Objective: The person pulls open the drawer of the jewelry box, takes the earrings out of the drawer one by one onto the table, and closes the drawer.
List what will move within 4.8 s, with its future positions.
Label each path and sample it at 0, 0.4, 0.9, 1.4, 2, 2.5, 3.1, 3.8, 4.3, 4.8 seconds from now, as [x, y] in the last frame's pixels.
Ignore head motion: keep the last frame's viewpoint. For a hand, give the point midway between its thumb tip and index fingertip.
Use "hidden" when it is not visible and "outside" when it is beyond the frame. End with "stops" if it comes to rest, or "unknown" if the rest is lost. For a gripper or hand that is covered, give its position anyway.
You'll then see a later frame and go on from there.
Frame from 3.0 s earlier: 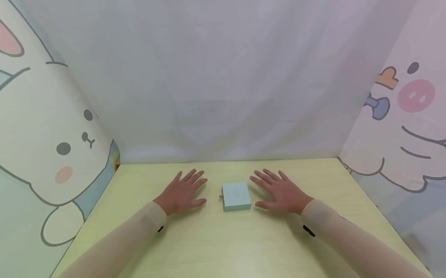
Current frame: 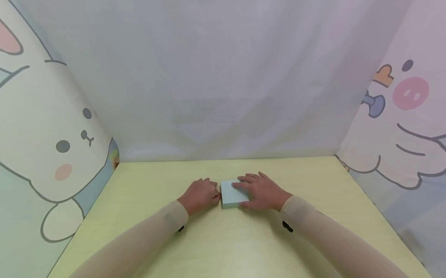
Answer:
tan jewelry box drawer with black lining: [221, 195] [221, 195] [219, 195] [218, 194] [215, 195] stops
left hand: [216, 200] [214, 200] [211, 201] [207, 200] [201, 201] [197, 201] [194, 201] [197, 196] [199, 193] [205, 196]

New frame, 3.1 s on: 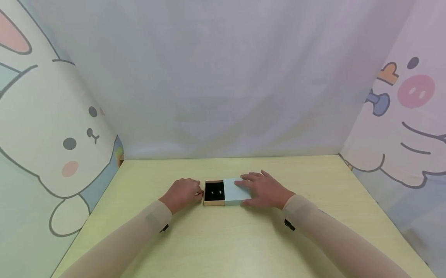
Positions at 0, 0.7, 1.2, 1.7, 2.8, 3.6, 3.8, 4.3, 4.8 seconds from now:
left hand: [197, 199] [200, 193] [202, 190] [208, 194] [209, 197] [208, 197] [208, 196] [210, 196] [214, 201]

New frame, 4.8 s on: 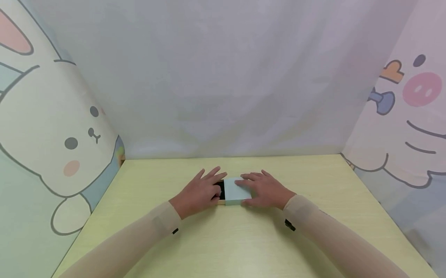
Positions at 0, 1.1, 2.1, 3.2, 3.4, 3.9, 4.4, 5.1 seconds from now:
small silver stud earring: [219, 198] [226, 219] [226, 227] [224, 235] stops
left hand: [214, 201] [223, 223] [223, 231] [224, 210] [221, 203] [220, 196] stops

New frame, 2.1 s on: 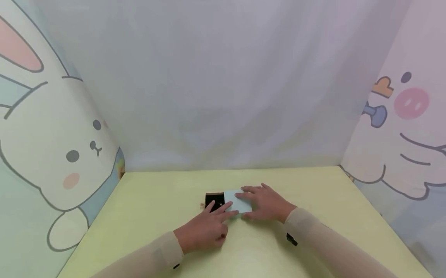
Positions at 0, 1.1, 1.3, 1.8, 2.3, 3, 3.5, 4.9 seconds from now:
left hand: [221, 244] [221, 222] [219, 215] [218, 208] stops

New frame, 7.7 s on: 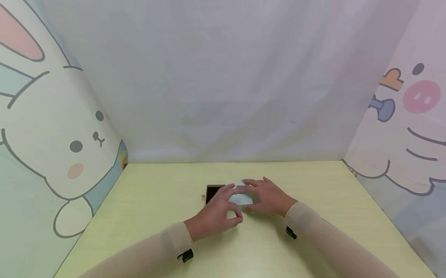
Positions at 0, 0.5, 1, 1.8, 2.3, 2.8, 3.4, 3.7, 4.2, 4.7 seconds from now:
small silver stud earring: [242, 219] [245, 229] [246, 240] [246, 246] stops
left hand: [241, 224] [243, 233] [244, 243] [245, 251] [244, 254] [247, 249] [238, 216] [224, 197] [206, 191] [202, 198]

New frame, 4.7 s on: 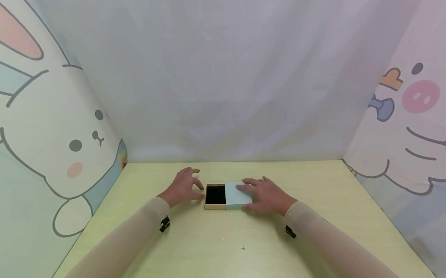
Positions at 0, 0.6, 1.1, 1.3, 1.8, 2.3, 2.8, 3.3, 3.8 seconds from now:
tan jewelry box drawer with black lining: [215, 196] [215, 196] [215, 196] [215, 196] [216, 196] [219, 196] [222, 196] stops
left hand: [202, 197] [201, 200] [201, 201] [201, 201] [203, 202] [209, 201] [215, 200] [222, 200] [224, 201]

